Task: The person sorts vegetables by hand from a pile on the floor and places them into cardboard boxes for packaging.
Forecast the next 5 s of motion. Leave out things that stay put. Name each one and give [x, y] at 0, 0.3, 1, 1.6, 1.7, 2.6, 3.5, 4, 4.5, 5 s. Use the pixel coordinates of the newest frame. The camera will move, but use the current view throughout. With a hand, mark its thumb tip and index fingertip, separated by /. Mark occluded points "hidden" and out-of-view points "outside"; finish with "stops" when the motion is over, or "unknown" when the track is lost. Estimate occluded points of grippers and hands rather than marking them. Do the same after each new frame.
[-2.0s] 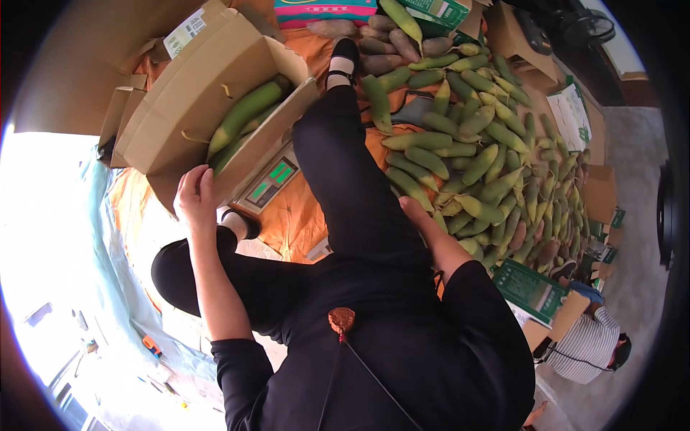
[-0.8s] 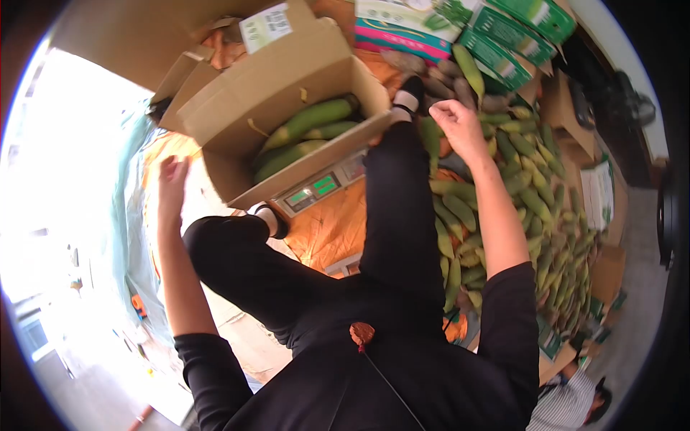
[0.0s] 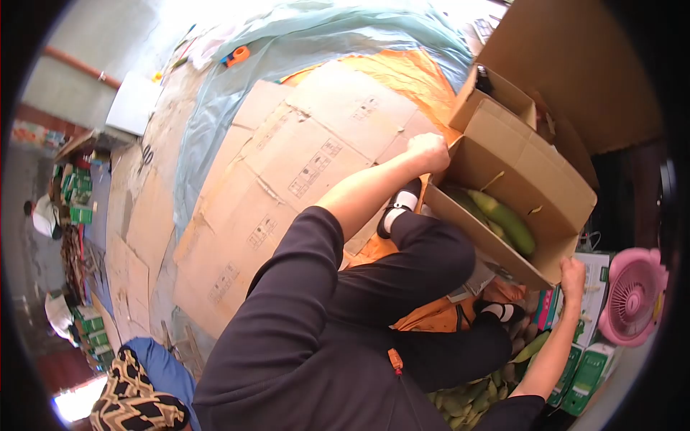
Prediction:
printed cardboard radish box: [507, 199] [425, 157] [237, 274] [261, 289] [261, 289] hidden hidden hidden hidden hidden
printed cardboard radish box: hidden hidden hidden hidden hidden outside outside [574, 357] [521, 264] [513, 258]
left hand: [443, 159]/[435, 159] [328, 161]/[320, 163] [182, 255]/[179, 253] [173, 195]/[172, 184] [237, 180]/[237, 166] [488, 327]/[489, 329] [489, 328]/[490, 330] [501, 328]/[508, 333] [489, 290]/[516, 281] [482, 280]/[482, 274]
right hand: [562, 259]/[564, 268] [504, 192]/[513, 201] [304, 225]/[311, 235] [438, 233]/[435, 229] [469, 259]/[466, 254] outside outside [540, 373]/[543, 371] [492, 277]/[489, 279] [525, 348]/[526, 347]

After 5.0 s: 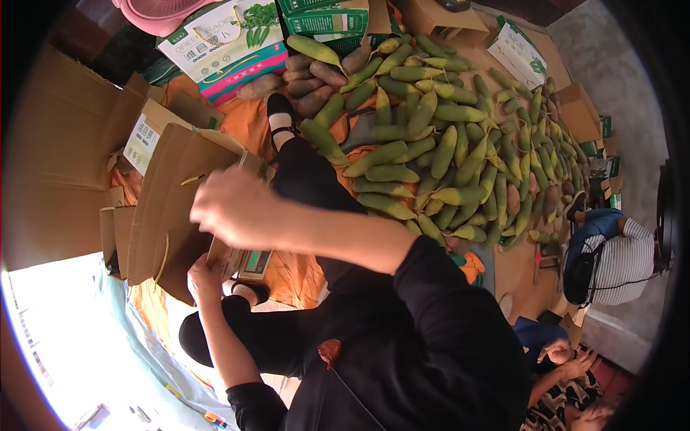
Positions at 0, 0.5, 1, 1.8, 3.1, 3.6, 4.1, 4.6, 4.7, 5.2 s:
green radish: [390, 173] [390, 173] [379, 176] [378, 105] hidden hidden [239, 195] stops
green radish: hidden hidden hidden hidden [373, 183] [373, 183] [372, 186] [384, 189] [386, 188] [295, 104]
right hand: [213, 221]/[212, 219] [388, 165]/[384, 155] [380, 179]/[368, 167] [397, 105]/[412, 81] [323, 132]/[324, 120] [379, 189]/[379, 181] [358, 188]/[351, 179] [360, 190]/[355, 183] [367, 191]/[361, 183] [309, 114]/[315, 76]

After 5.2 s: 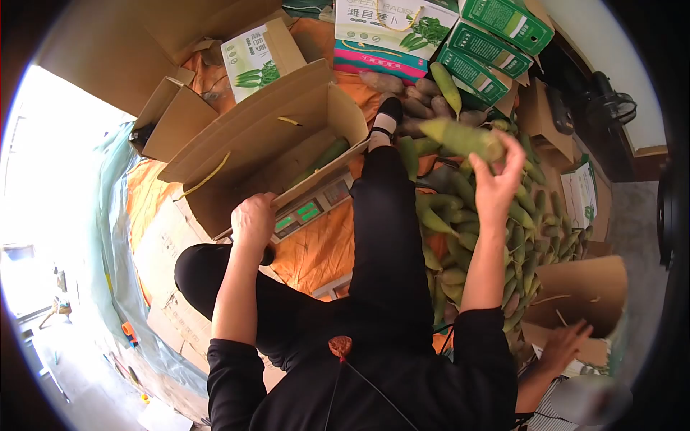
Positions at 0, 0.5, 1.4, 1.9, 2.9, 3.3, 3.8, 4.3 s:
green radish: [464, 139] [284, 138] [305, 146] stops
green radish: [440, 201] [440, 201] [440, 201] [415, 212] [290, 127] hidden hidden hidden
right hand: [473, 157]/[498, 136] [297, 134]/[302, 104] [431, 219]/[433, 222] [429, 206]/[421, 212] [291, 121]/[304, 106] [265, 157]/[269, 143] [456, 214]/[458, 211] [461, 223]/[470, 219]

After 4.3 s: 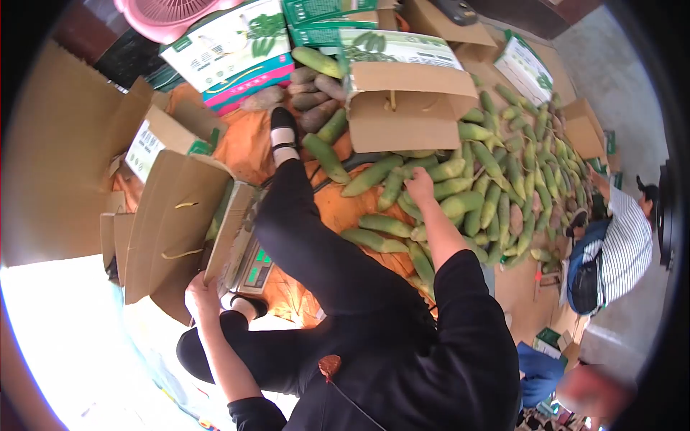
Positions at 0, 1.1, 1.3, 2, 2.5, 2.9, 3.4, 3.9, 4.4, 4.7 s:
green radish: [391, 186] [343, 176] [251, 164] [172, 273] hidden hidden hidden hidden hidden hidden
green radish: [461, 204] [461, 204] [461, 204] [461, 204] [461, 204] [459, 204] [455, 199] [263, 152] [197, 266] [215, 256]
left hand: [214, 280]/[209, 273] [211, 285]/[212, 278] [214, 283]/[211, 278] [213, 276]/[210, 276] [213, 279]/[210, 276] [214, 280]/[209, 277] [207, 285]/[203, 280] [205, 298]/[203, 298] stops
right hand: [405, 180]/[413, 171] [344, 169]/[350, 147] [268, 166]/[263, 126] [183, 265]/[167, 246] [446, 190]/[456, 187] [445, 194]/[456, 209] [449, 203]/[447, 202] [294, 192]/[267, 148] [201, 260]/[178, 250] [201, 223]/[189, 210]

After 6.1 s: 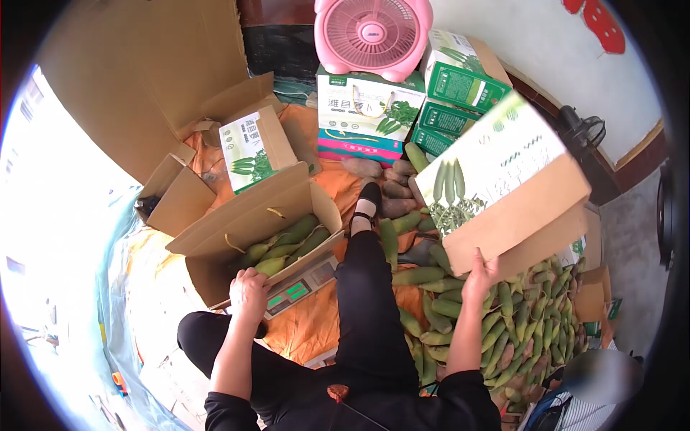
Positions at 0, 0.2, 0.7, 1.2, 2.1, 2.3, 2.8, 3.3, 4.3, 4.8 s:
printed cardboard radish box: [505, 189] [482, 97] [205, 97] [245, 128] [259, 137] stops
green radish: hidden hidden hidden hidden hidden [449, 334] [449, 334] [448, 335] [425, 229] [299, 238]
right hand: [477, 249]/[486, 237] [481, 208]/[490, 190] [230, 98]/[231, 91] [263, 110]/[270, 105] [415, 316]/[416, 315] [401, 345]/[403, 349] [444, 324]/[451, 321] [432, 330]/[447, 321] [454, 249]/[456, 232] [334, 206]/[340, 204]

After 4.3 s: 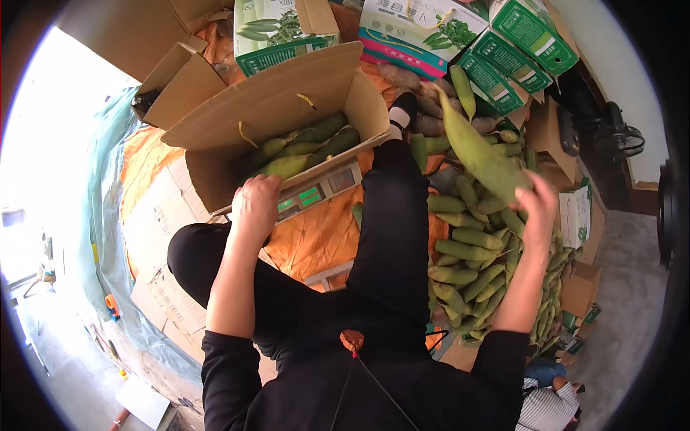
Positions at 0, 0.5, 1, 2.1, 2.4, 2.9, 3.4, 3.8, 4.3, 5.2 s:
green radish: [483, 156] [330, 135] stops
green radish: hidden hidden [467, 285] [467, 285] [462, 268] [495, 186] [304, 116] [277, 146] stops
left hand: [275, 191]/[276, 185] [275, 190]/[277, 182] [278, 189]/[280, 179] [268, 172]/[259, 162] [264, 170]/[256, 162] [264, 176]/[257, 168] [269, 198]/[266, 184] [266, 194]/[267, 183] [272, 194]/[267, 178] [277, 188]/[268, 173]
right hand: [519, 189]/[518, 171] [393, 101]/[396, 101] [418, 272]/[417, 274] [438, 277]/[438, 271] [463, 268]/[469, 257] [519, 206]/[530, 190] [337, 114]/[343, 90] [427, 138]/[426, 122] [429, 248]/[428, 250] [417, 258]/[415, 256]

